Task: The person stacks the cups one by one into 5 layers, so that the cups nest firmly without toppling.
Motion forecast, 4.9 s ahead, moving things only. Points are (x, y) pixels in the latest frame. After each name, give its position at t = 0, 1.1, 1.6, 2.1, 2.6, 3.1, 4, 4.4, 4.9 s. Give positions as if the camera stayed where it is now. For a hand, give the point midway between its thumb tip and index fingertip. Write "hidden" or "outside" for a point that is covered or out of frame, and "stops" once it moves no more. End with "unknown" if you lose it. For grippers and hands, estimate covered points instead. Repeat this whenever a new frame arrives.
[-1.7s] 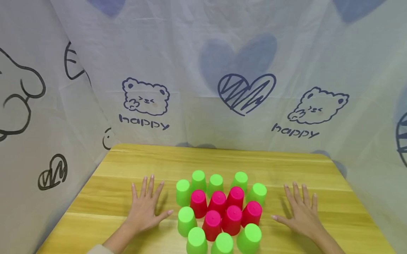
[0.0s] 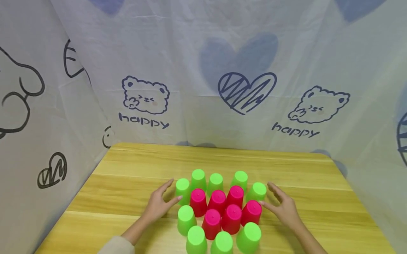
green plastic cup: (182, 191) (183, 191) (183, 190) (182, 186) (183, 178) (182, 171) (192, 161) (197, 162) (198, 164)
left hand: (177, 184) (183, 183) (183, 183) (182, 177) (183, 169) (183, 162) (192, 155) (195, 157) (197, 160)

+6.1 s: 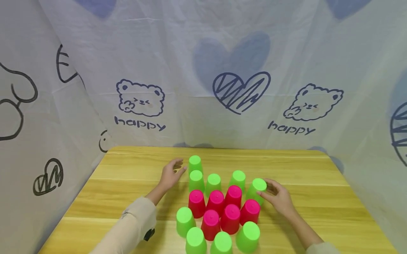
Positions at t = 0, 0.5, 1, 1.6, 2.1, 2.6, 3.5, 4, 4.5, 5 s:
green plastic cup: (257, 190) (261, 187) (262, 179) (259, 164) (246, 160) (235, 157) (221, 158) (216, 161) (215, 161) (211, 164)
left hand: (185, 161) (186, 167) (190, 174) (194, 176) stops
right hand: (255, 183) (260, 178) (262, 170) (257, 156) (246, 152) (235, 150) (220, 151) (216, 152) (214, 154) (211, 156)

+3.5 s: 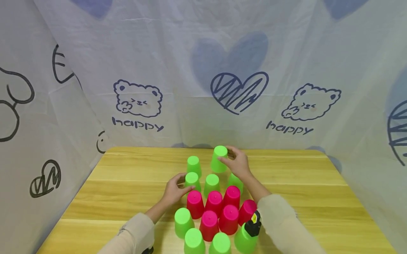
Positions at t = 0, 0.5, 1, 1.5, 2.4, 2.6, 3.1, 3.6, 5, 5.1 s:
green plastic cup: (219, 159) (214, 168) (212, 167) (208, 168) (206, 169) (206, 170) (210, 174) stops
green plastic cup: (193, 183) (192, 183) (193, 183) (193, 183) (193, 182) (193, 183) (192, 182) (190, 178) (200, 159) (201, 158)
left hand: (192, 177) (192, 178) (191, 178) (191, 177) (192, 178) (192, 178) (191, 177) (189, 170) (198, 153) (199, 151)
right hand: (218, 151) (214, 153) (212, 154) (209, 157) (208, 159) (209, 159) (217, 155) (226, 157) (234, 173) (234, 173)

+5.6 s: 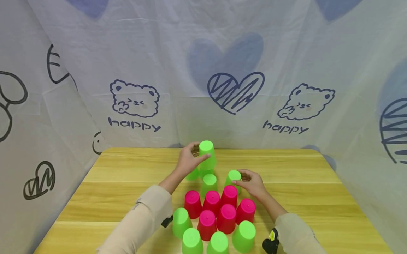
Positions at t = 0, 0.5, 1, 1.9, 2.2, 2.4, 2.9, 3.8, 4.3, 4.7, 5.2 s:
green plastic cup: (207, 155) (215, 153) (221, 153) (224, 165) (225, 168) (226, 170) (225, 170) stops
green plastic cup: (233, 180) (234, 180) (236, 181) (237, 181) (237, 181) (237, 181) (237, 180) (237, 178) (238, 172) stops
left hand: (205, 148) (212, 146) (218, 145) (223, 159) (224, 162) (225, 164) (221, 163) (225, 155) (211, 157) (200, 164) (190, 177)
right hand: (232, 174) (232, 174) (234, 174) (234, 175) (234, 175) (234, 175) (235, 175) (235, 171) (237, 164) stops

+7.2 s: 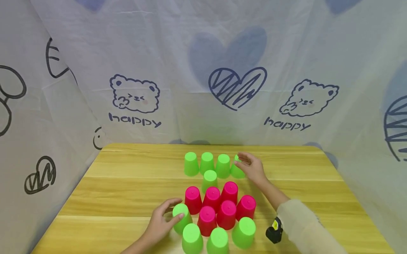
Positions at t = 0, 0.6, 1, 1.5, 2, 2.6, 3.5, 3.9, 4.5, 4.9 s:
green plastic cup: (210, 180) (210, 180) (210, 180) (210, 180) (210, 180) (211, 179) (223, 173) (229, 172) (241, 173) (249, 173)
green plastic cup: (182, 219) (182, 219) (182, 219) (182, 219) (182, 219) (182, 219) (180, 217) (178, 216) (176, 214) (172, 207)
left hand: (183, 202) (185, 205) (185, 206) (184, 208) (184, 209) (184, 209) (183, 207) (180, 206) (177, 203) (173, 197)
right hand: (234, 156) (221, 161) (215, 166) (210, 171) (209, 174) (210, 172) (224, 164) (231, 164) (241, 163) (249, 164)

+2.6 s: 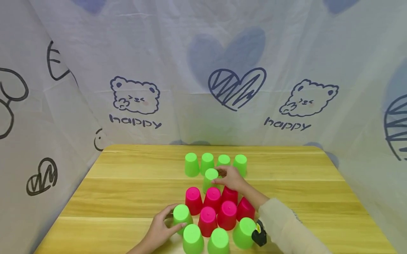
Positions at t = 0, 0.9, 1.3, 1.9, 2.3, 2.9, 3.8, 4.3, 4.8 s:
green plastic cup: (211, 179) (223, 173) (230, 173) (241, 173) (249, 173) (255, 171) (256, 169) stops
green plastic cup: (182, 219) (181, 218) (179, 217) (176, 214) (172, 207) (169, 200) (167, 194) (171, 192) (171, 192)
left hand: (184, 209) (183, 207) (181, 207) (177, 204) (173, 198) (170, 191) (169, 186) (172, 184) (173, 183)
right hand: (211, 172) (224, 164) (231, 164) (241, 164) (249, 164) (254, 163) (254, 160) stops

